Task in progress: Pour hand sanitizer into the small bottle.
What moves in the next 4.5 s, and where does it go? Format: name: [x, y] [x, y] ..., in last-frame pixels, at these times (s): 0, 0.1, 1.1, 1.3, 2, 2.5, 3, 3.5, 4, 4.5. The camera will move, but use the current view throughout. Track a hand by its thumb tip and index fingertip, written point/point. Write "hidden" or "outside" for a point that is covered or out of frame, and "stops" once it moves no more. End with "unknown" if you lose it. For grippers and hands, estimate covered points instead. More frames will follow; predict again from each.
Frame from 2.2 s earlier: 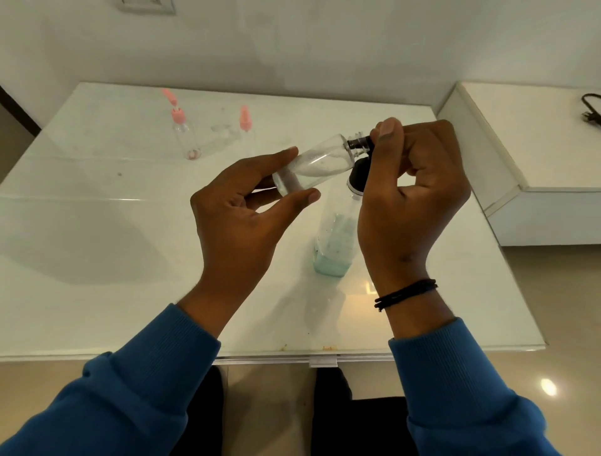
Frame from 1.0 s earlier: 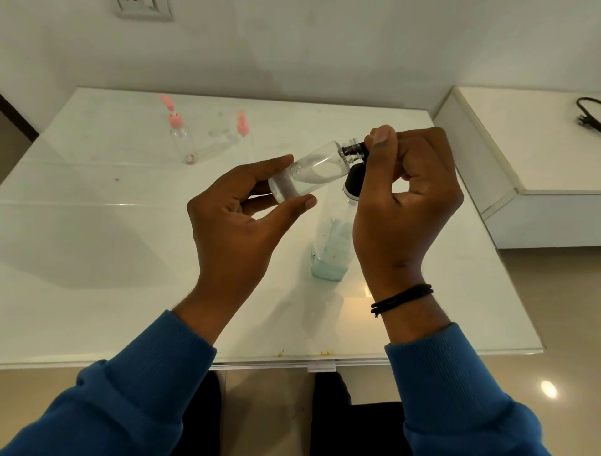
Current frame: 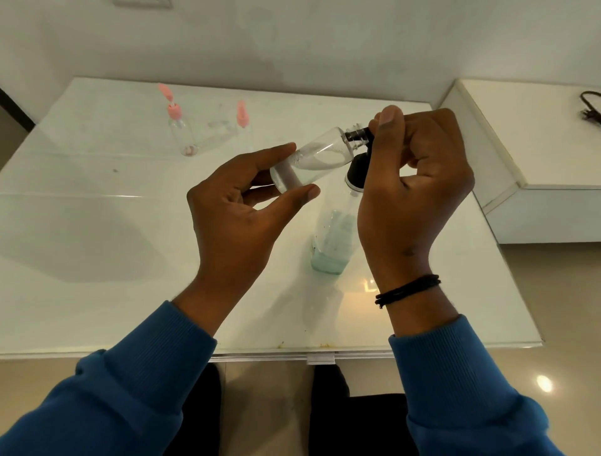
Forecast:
right hand: [400, 115]/[376, 144] [397, 121]/[375, 150] [400, 114]/[378, 145] [398, 122]/[375, 154] [395, 123]/[375, 154] [400, 116]/[376, 146] [398, 120]/[377, 147] [395, 127]/[375, 154] [399, 119]/[378, 150] [400, 121]/[377, 149]

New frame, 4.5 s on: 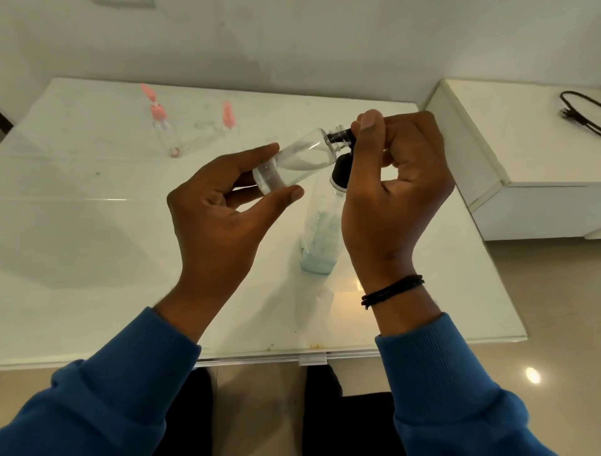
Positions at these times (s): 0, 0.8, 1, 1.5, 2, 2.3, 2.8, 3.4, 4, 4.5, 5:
right hand: [381, 121]/[360, 148] [376, 124]/[356, 154] [384, 117]/[360, 148] [377, 125]/[357, 152] [382, 119]/[360, 147] [382, 122]/[359, 150] [386, 113]/[366, 151] [384, 109]/[367, 146] [376, 118]/[356, 151] [384, 113]/[362, 147] [379, 117]/[357, 149]

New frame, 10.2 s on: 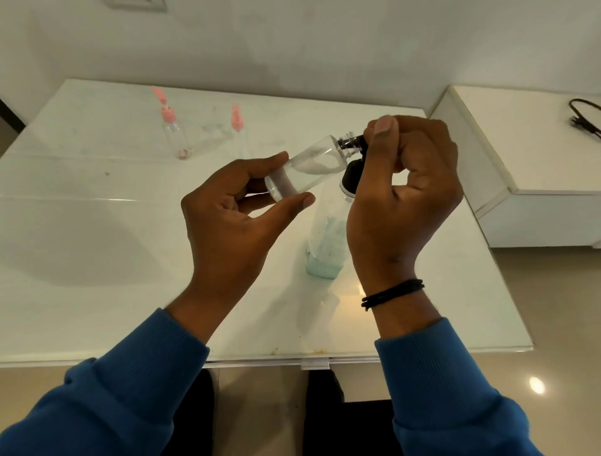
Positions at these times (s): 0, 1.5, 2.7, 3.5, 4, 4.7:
right hand: [397, 129]/[369, 151] [391, 135]/[367, 158] [398, 124]/[369, 145] [397, 129]/[369, 150] [390, 140]/[364, 156] [385, 142]/[364, 152]

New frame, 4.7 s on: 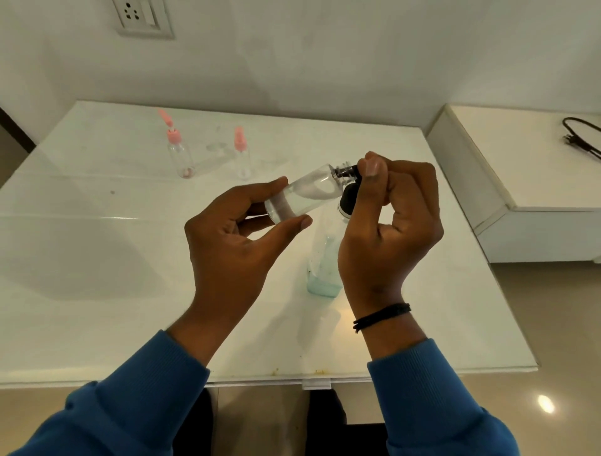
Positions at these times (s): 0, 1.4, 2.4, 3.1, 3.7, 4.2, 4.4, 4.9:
right hand: [382, 167]/[362, 176] [388, 161]/[365, 179] [393, 152]/[369, 174] [392, 152]/[369, 176] [395, 151]/[372, 176] [396, 148]/[372, 175] [392, 153]/[370, 178] [392, 151]/[370, 177]

